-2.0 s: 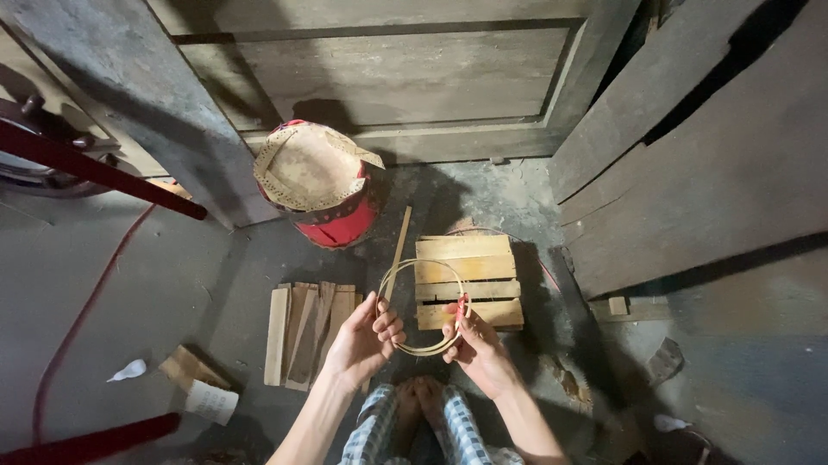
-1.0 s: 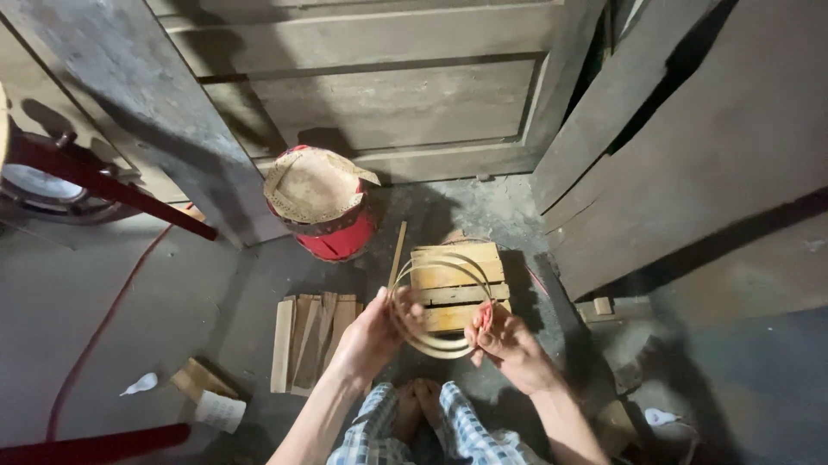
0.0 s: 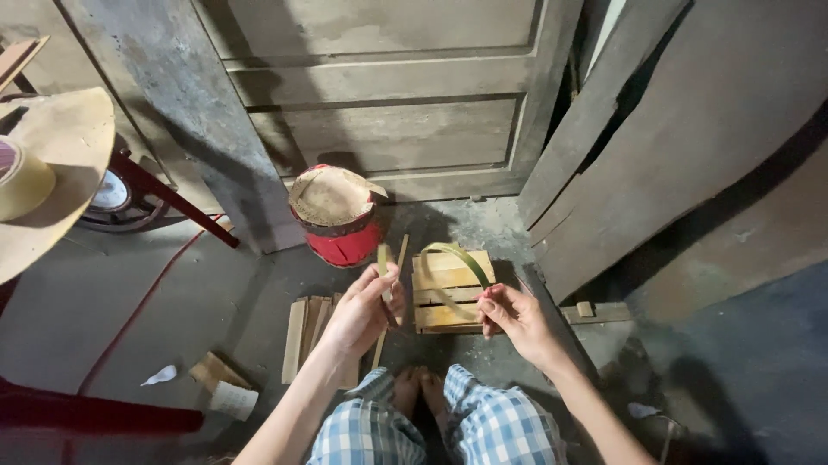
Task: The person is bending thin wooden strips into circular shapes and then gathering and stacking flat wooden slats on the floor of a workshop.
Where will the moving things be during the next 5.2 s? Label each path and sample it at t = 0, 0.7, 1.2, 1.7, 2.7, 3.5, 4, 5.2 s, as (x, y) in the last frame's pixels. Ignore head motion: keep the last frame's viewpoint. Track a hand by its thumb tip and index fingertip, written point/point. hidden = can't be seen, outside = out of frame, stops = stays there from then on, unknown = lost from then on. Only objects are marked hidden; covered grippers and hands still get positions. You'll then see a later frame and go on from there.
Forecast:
bamboo hoop with red tie: (455, 284) (435, 298) (453, 269) (449, 274) (442, 294) (448, 297) (453, 289) (431, 255)
bamboo hoop with red tie: (387, 282) (389, 270) (406, 243) (435, 241) (435, 282) (443, 285) (444, 272) (429, 255)
left hand: (394, 272)/(398, 269) (394, 261)/(402, 266) (427, 233)/(430, 243) (438, 261)/(442, 260) (428, 289)/(431, 292) (438, 289)/(442, 291) (437, 253)/(446, 260) (409, 238)/(417, 244)
right hand: (483, 299)/(481, 302) (490, 284)/(467, 287) (483, 272)/(470, 280) (466, 283)/(447, 285) (448, 299)/(437, 308) (459, 302)/(444, 310) (470, 284)/(458, 283) (445, 283)/(432, 276)

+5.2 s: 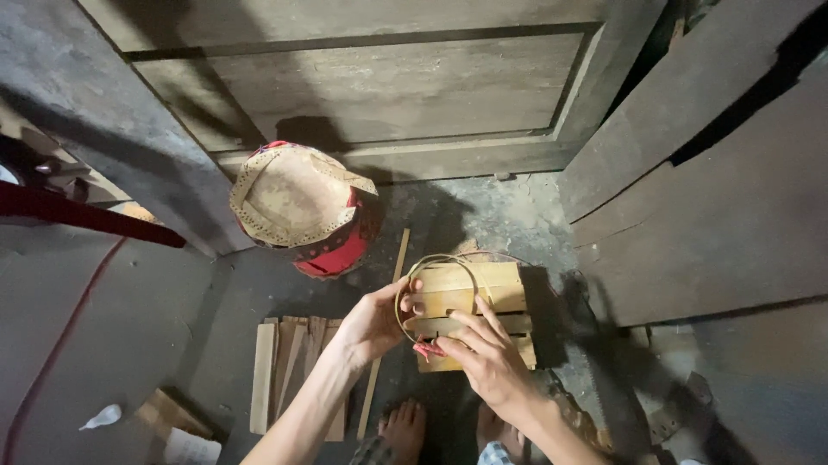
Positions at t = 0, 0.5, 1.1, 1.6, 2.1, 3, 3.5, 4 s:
bamboo hoop with red tie: (440, 305) (439, 305) (456, 310) stops
left hand: (407, 277)/(420, 287) (397, 281)/(407, 282) (410, 279)/(427, 290) (403, 283)/(414, 295) (393, 273)/(418, 293) (414, 298)/(429, 291) stops
right hand: (460, 345)/(441, 339) (466, 341)/(458, 308) (496, 315)/(489, 286) (498, 314)/(490, 286) (499, 309)/(486, 287) (501, 305)/(487, 288) stops

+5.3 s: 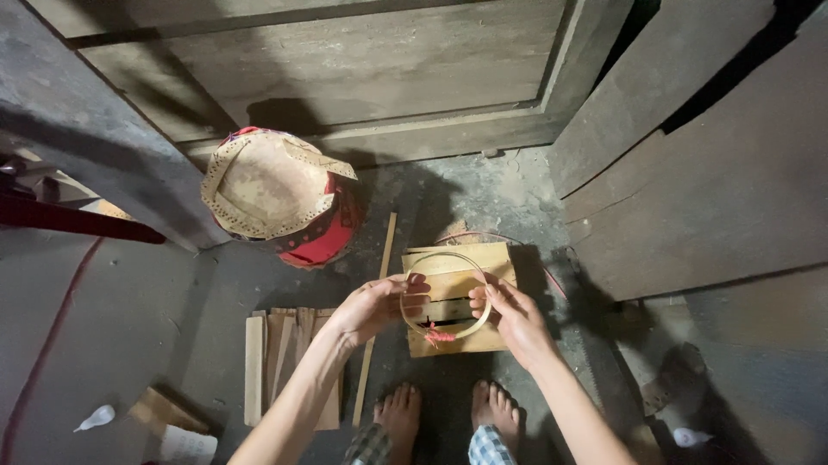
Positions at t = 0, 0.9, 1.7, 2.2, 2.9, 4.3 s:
bamboo hoop with red tie: (445, 296) (442, 299) (421, 309) (210, 316) (230, 327) (230, 327)
bamboo hoop with red tie: (444, 294) (441, 299) (386, 326) (183, 339) (230, 330) (230, 330)
long straight bamboo strip: (374, 319) (374, 319) (374, 319) (374, 319) (374, 319) (752, 433)
left hand: (408, 287)/(424, 279) (396, 304)/(406, 297) (402, 342)/(406, 327) (214, 341)/(209, 326) (408, 381)/(401, 361) (354, 413)/(351, 381)
right hand: (490, 290)/(480, 275) (460, 340)/(450, 326) (408, 358)/(406, 335) (411, 375)/(401, 367) (407, 385)/(400, 381) outside

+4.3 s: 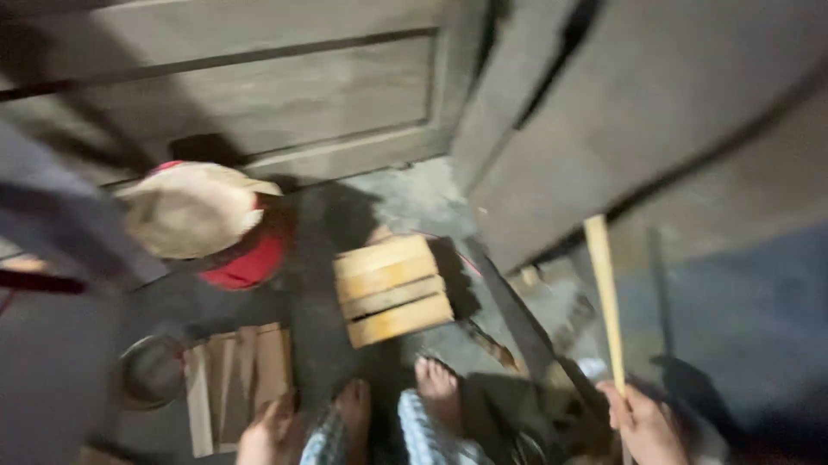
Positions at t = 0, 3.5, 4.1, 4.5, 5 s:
left hand: (301, 415)/(292, 389) outside (260, 412)/(236, 396) (240, 407)/(215, 408) (235, 387)/(211, 387)
right hand: (611, 395)/(600, 390) (550, 412)/(544, 390) (428, 351)/(420, 344) (352, 344)/(343, 338) (322, 401)/(312, 401)

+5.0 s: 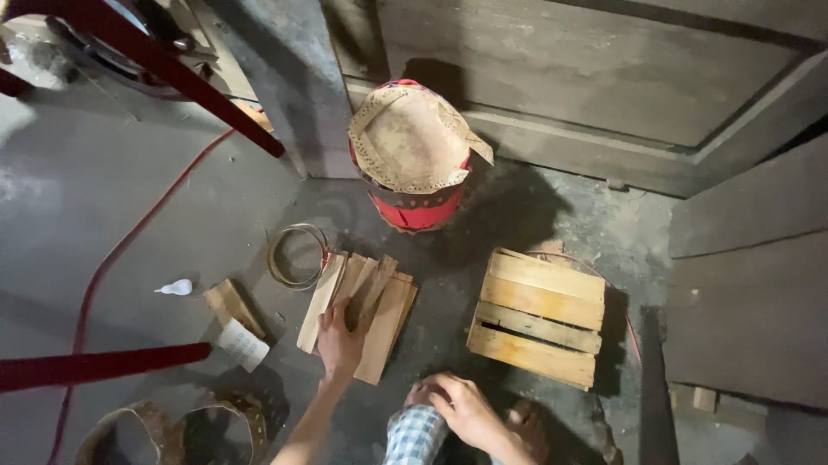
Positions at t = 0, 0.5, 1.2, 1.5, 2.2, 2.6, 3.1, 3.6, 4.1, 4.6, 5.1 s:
bundle of wooden slats: (353, 310) (348, 311) (351, 312) (354, 309) (357, 305) (369, 299) (564, 291) (552, 305) (562, 307) stops
left hand: (364, 314)/(347, 298) (342, 342)/(321, 325) (349, 320)/(314, 303) (368, 320)/(326, 288) (370, 324)/(341, 307) (376, 327)/(352, 309) (557, 316)/(567, 273) (560, 330)/(576, 283) (566, 331)/(572, 293) (565, 326)/(565, 290) (433, 316)/(408, 278)
right hand: (430, 393)/(420, 383) (440, 390)/(428, 382) (438, 400)/(426, 392) (442, 402)/(427, 390) (442, 402)/(432, 393) (454, 371)/(453, 343) (549, 309)/(573, 279) (540, 316)/(565, 278) (532, 310)/(594, 282) (529, 308)/(589, 281) (539, 306)/(569, 290)

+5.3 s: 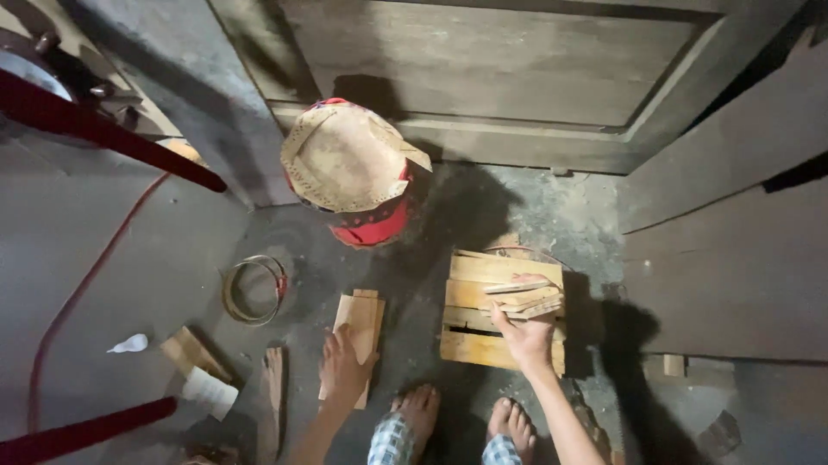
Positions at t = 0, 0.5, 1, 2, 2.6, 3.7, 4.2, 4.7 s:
bundle of wooden slats: (524, 300) (522, 300) (523, 302) (532, 291) (532, 303) (535, 312) (534, 328) (528, 334)
small stack of wooden slats: (353, 345) (355, 348) (355, 345) (434, 279) (505, 273) (511, 300) (510, 315) (503, 320)
flat reddish wooden slat: hidden (315, 328) (311, 351) stops
left hand: (372, 351)/(345, 327) (342, 347)/(314, 325) (374, 347)/(344, 314) (453, 287)/(450, 259) (517, 294)/(516, 261) (507, 327)/(506, 274) (526, 339)/(506, 289) (516, 345)/(498, 295)
right hand: (494, 302)/(519, 282) (493, 302)/(517, 281) (492, 304)/(521, 279) (498, 304)/(515, 285) (492, 318)/(515, 290) (490, 322)/(533, 275) (490, 336)/(527, 294) (481, 339)/(518, 300)

